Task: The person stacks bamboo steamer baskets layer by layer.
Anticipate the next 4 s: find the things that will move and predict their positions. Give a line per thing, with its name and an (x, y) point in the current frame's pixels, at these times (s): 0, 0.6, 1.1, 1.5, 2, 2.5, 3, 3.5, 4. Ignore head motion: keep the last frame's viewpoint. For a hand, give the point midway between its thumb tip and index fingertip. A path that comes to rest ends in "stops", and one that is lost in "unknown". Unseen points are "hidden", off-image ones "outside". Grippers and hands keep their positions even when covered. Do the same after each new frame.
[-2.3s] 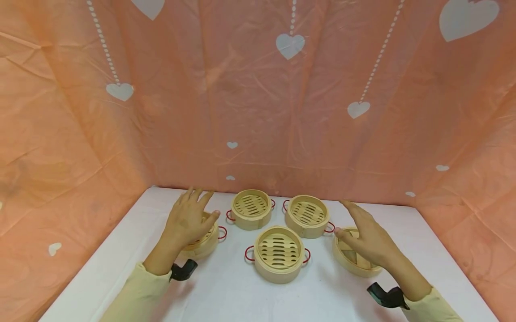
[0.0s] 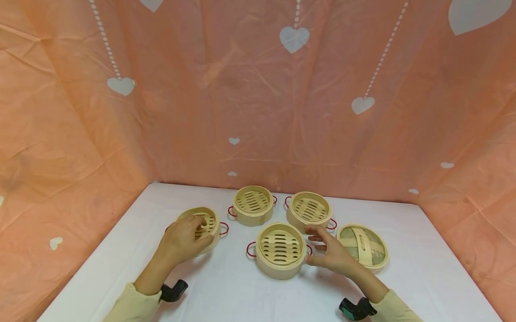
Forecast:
left hand: (205, 232) (203, 238) (202, 239) (200, 241) (199, 242) (199, 243) (199, 241) (201, 238) (201, 235)

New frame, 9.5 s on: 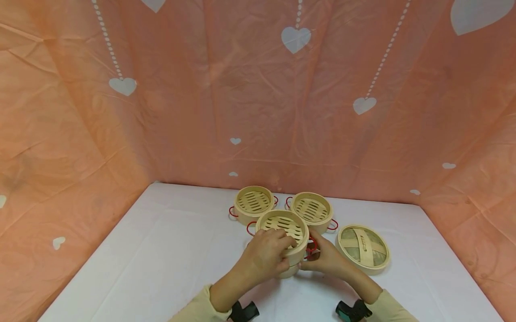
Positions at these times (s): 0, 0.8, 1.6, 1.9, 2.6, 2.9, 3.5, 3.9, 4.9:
left hand: (287, 254) (287, 253) (289, 254) (287, 251) (275, 232) (271, 225) (262, 213) (255, 206) (251, 207)

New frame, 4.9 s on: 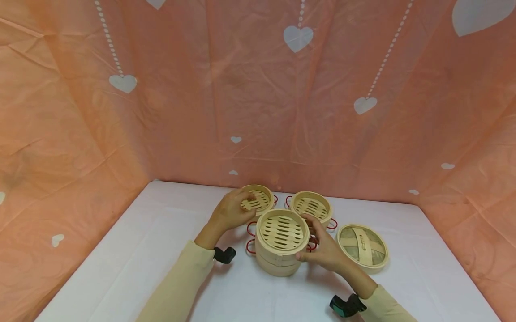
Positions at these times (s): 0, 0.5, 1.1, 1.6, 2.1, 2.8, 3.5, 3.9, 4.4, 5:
bamboo steamer basket with red handles: (255, 204) (255, 204) (255, 204) (254, 204) (254, 203) (251, 202) (247, 200) (247, 195) (246, 189) (248, 187)
left hand: (251, 206) (251, 211) (252, 215) (255, 215) (256, 215) (250, 213) (245, 211) (244, 206) (243, 201) (244, 200)

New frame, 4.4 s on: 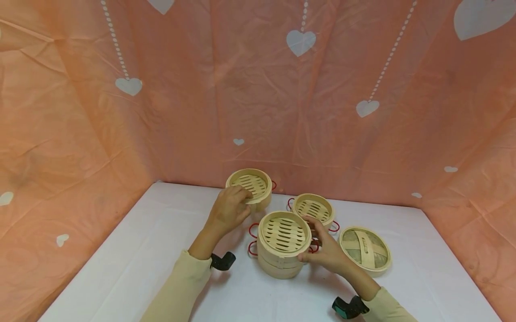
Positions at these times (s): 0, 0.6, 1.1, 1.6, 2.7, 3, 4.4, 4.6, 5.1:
bamboo steamer basket with red handles: (248, 191) (251, 189) (255, 192) (262, 201) (278, 216) (280, 218) (286, 222) stops
left hand: (246, 203) (247, 202) (251, 208) (256, 218) (271, 235) (273, 237) (280, 237) stops

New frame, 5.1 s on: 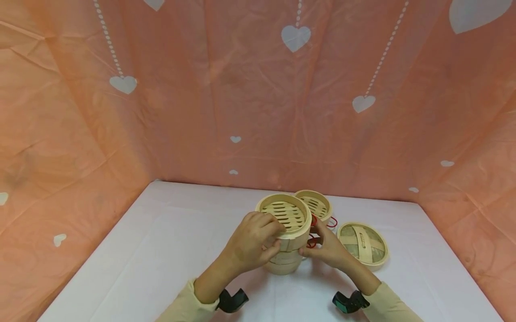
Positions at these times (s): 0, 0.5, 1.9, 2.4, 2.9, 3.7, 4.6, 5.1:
left hand: (278, 237) (278, 238) (263, 221) stops
right hand: (297, 232) (297, 233) (318, 234) (318, 225) (314, 219) (305, 221) stops

